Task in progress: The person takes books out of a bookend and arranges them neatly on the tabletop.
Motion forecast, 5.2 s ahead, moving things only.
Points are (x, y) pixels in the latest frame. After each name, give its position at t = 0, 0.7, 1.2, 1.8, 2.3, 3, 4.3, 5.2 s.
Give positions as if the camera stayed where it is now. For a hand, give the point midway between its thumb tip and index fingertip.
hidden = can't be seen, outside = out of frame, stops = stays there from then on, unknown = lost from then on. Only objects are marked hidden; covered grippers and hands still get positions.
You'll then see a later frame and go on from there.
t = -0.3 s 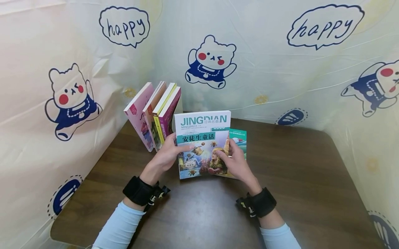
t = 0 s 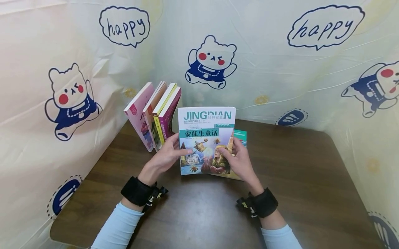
white and teal JINGDIAN fairy tale book: (206, 141) (209, 141) (213, 142) (216, 141) (219, 141) (222, 143) (226, 147) (226, 151)
left hand: (187, 140) (188, 138) (189, 139) (192, 137) (196, 137) (198, 136) (202, 142) (206, 147)
right hand: (215, 143) (217, 143) (222, 144) (224, 143) (228, 143) (235, 144) (236, 149) (235, 151)

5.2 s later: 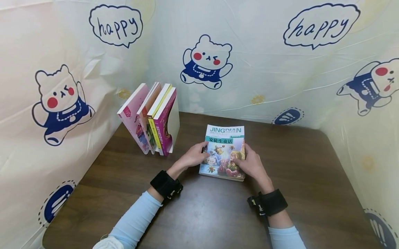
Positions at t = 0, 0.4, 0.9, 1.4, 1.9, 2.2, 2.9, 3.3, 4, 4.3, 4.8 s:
left hand: (203, 148) (205, 150) (203, 150) (203, 151) (204, 153) (204, 154) (203, 160) (202, 160) (205, 156) (205, 157) (202, 155)

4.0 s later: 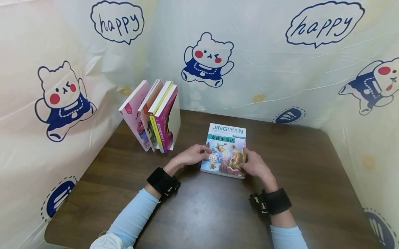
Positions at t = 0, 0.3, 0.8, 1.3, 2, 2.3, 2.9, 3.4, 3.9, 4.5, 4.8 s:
left hand: (205, 154) (206, 155) (202, 153) (181, 153) (163, 153) (151, 148) (125, 131) (128, 124) stops

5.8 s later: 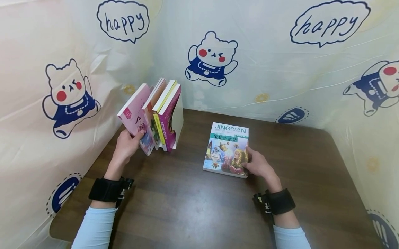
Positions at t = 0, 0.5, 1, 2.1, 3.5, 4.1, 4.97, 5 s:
light pink illustrated storybook: (138, 119) (138, 121) (137, 121) (135, 128) (131, 135) (130, 140) (129, 144) (129, 144)
left hand: (135, 125) (135, 127) (134, 125) (129, 132) (125, 140) (122, 146) (120, 150) (120, 150)

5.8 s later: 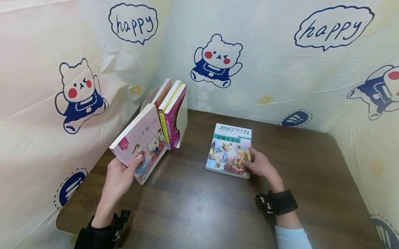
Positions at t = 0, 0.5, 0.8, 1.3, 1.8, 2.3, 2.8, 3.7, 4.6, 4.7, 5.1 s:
light pink illustrated storybook: (141, 143) (149, 142) (153, 143) (158, 143) (168, 142) (175, 140) (185, 137) (197, 137) (209, 141) (210, 142) (212, 142)
left hand: (132, 149) (140, 148) (144, 149) (150, 149) (159, 147) (167, 145) (175, 142) (185, 138) (196, 138) stops
right hand: (241, 155) (241, 155) (241, 154) (241, 154) (241, 154) (241, 154) (241, 154) (243, 147) (219, 143) stops

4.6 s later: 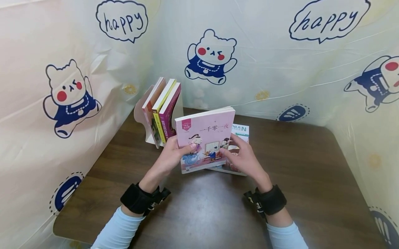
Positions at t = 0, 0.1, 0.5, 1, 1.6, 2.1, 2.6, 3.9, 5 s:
light pink illustrated storybook: (204, 140) (206, 141) (208, 141) (209, 140) (212, 138) (212, 136) (210, 135) (212, 135) (218, 136)
right hand: (215, 142) (215, 144) (217, 142) (218, 142) (220, 141) (221, 140) (220, 140) (224, 137) (228, 140)

